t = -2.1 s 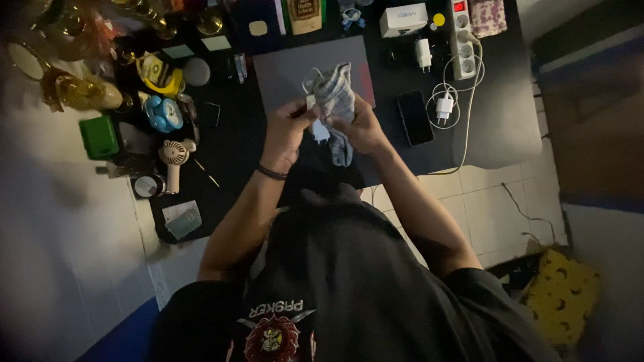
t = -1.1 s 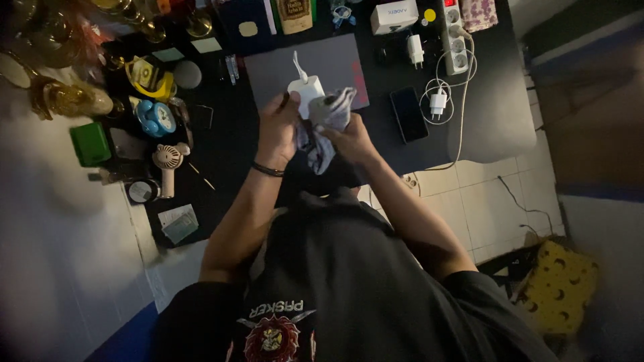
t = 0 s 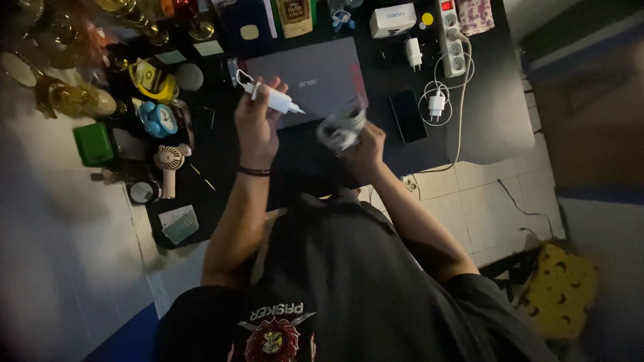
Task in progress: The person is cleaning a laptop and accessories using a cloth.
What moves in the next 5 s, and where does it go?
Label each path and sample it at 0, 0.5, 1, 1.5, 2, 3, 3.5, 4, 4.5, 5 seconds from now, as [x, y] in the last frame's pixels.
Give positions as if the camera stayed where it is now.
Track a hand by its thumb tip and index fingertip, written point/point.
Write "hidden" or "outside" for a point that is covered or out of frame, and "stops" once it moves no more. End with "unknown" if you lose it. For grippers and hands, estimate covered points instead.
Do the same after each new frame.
white charger brick with short cable: [274, 99] [313, 120] [316, 123] [315, 118] [318, 118] [306, 105] [304, 97] [333, 127] stops
grey checkered cloth: [341, 129] [332, 114] [356, 124] [364, 141] [365, 153] stops
left hand: [260, 89]/[264, 78] [306, 109]/[310, 89] [307, 113]/[320, 100] [318, 120]/[318, 93] [312, 107]/[322, 99] [311, 103]/[304, 89] [294, 91]/[298, 78] [336, 133]/[331, 113] stops
right hand: [331, 134]/[339, 125] [321, 118]/[318, 114] [350, 115]/[347, 119] [350, 149]/[352, 139] [376, 108]/[364, 85] [323, 134]/[319, 122] [333, 145]/[330, 147] [349, 109]/[352, 110] [351, 117]/[347, 105] [349, 115]/[349, 110]

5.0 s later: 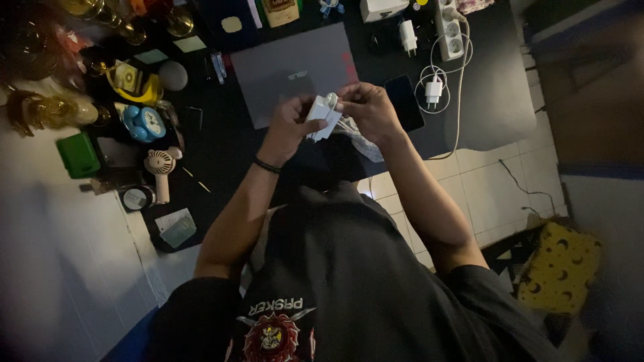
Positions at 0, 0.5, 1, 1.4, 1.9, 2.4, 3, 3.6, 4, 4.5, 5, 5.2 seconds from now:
white charger brick with short cable: [323, 117] [317, 108] [321, 111] [322, 112] [323, 112] [319, 102] [344, 108] [361, 108] [365, 115] [348, 126] [326, 122] [320, 118]
left hand: [328, 123]/[323, 102] [332, 119]/[317, 98] [328, 112]/[320, 97] [333, 113]/[326, 96] [333, 125]/[327, 102] [330, 112]/[317, 95] [339, 106]/[335, 98] [357, 98]/[354, 97] [359, 104]/[356, 102] [346, 121]/[346, 113] [329, 118]/[324, 107] [324, 115]/[316, 105]
right hand: [339, 102]/[339, 96] [334, 104]/[333, 101] [340, 105]/[342, 99] [345, 106]/[347, 93] [345, 114]/[345, 108] [334, 120]/[329, 97] [355, 116]/[357, 103] [383, 124]/[380, 128] [366, 117]/[355, 119] [357, 89]/[348, 79] [334, 94]/[332, 87] [336, 95]/[332, 87]

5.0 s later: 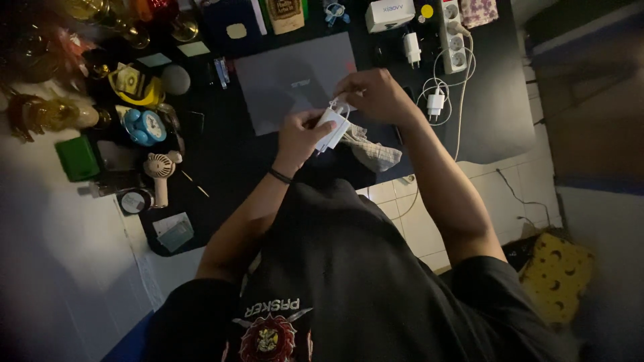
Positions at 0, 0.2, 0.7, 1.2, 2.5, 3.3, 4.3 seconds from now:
white charger brick with short cable: [331, 129] [325, 124] [322, 120] [324, 117] [337, 131] [340, 124] [339, 123]
left hand: [335, 125]/[330, 113] [330, 122]/[321, 112] [326, 118]/[316, 106] [332, 120]/[317, 88] [342, 124]/[340, 111] [349, 129]/[344, 112] [347, 125]/[341, 112]
right hand: [340, 101]/[338, 94] [342, 102]/[338, 95] [337, 111]/[333, 103] [339, 112]/[341, 99] [349, 118]/[351, 115] [357, 121]/[356, 120] [355, 119]/[355, 115]

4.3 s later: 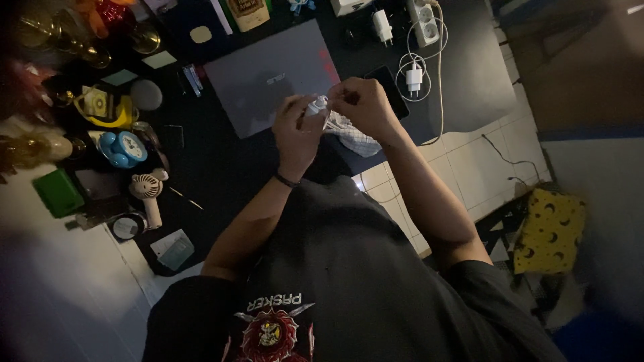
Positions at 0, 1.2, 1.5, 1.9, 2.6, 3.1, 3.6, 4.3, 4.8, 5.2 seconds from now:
white charger brick with short cable: [316, 109] [344, 105] [368, 102] [389, 69] [386, 44] [411, 39] [400, 46] [372, 44] [374, 36] [373, 35]
black smartphone in printed case: [389, 90] [389, 90] [389, 90] [389, 90] [387, 83] [390, 68] [388, 74] [351, 66] [355, 65] [356, 66]
left hand: [325, 110]/[316, 97] [336, 93]/[332, 91] [357, 85]/[360, 87] [367, 62]/[367, 60] [379, 81]/[364, 63] [399, 72]/[352, 65] [390, 70]/[347, 67] [362, 74]/[318, 73] [368, 73]/[325, 71] [370, 75]/[327, 73]
right hand: [333, 103]/[332, 99] [343, 123]/[357, 100] [378, 113]/[383, 97] [399, 79]/[407, 56] [389, 52]/[409, 38] [409, 48]/[431, 34] [399, 55]/[420, 36] [371, 54]/[389, 36] [369, 45]/[387, 29] [369, 48]/[388, 33]

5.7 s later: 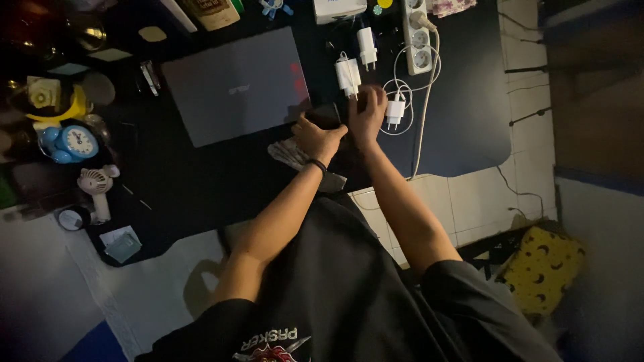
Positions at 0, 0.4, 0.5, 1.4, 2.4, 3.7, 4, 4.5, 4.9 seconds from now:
grey checkered cloth: [302, 163] [302, 163] [302, 163] [302, 163] [302, 163] [338, 164] [361, 154] [323, 146] [303, 144]
black smartphone in printed case: [326, 119] [325, 118] [323, 119] [195, 170] [188, 162] hidden hidden hidden hidden
left hand: [345, 128]/[302, 114] [343, 120]/[309, 108] [341, 118]/[305, 107] [183, 167]/[183, 160] [195, 168]/[181, 159] [329, 164]/[327, 162] [363, 169]/[357, 139] [334, 174]/[320, 142] [223, 166]/[204, 160]
right hand: [352, 97]/[363, 88] [339, 139]/[339, 124] [334, 148]/[340, 123] [215, 187]/[222, 158] [212, 174]/[215, 151] [345, 182]/[343, 169] [359, 166]/[359, 146] [334, 141]/[326, 135] [301, 149]/[299, 133]

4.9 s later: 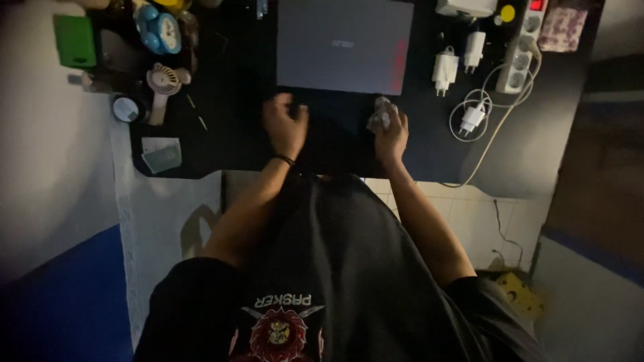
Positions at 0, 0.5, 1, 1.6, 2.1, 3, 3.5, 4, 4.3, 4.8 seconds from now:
grey checkered cloth: [381, 116] [372, 119] [374, 114] [383, 125] [392, 116] [392, 106] [394, 129] [441, 110] [452, 116] [450, 139]
black smartphone in printed case: hidden [255, 86] [275, 84] [306, 105] [316, 108] [338, 98] [368, 90] [418, 83] [427, 83] [438, 94]
left hand: [304, 106]/[288, 94] [275, 106]/[232, 96] [277, 100]/[270, 89] [271, 128]/[343, 122] [281, 130]/[352, 127] [311, 119]/[347, 105] [345, 107]/[366, 99] [398, 113]/[407, 96] [412, 122]/[418, 92] [420, 129]/[436, 95]
right hand: [383, 119]/[388, 102] [367, 124]/[373, 106] [380, 117]/[384, 100] [389, 115]/[390, 102] [396, 116]/[399, 87] [397, 106]/[391, 91] [388, 118]/[385, 97] [432, 101]/[437, 77] [440, 111]/[445, 87] [430, 135]/[434, 105]

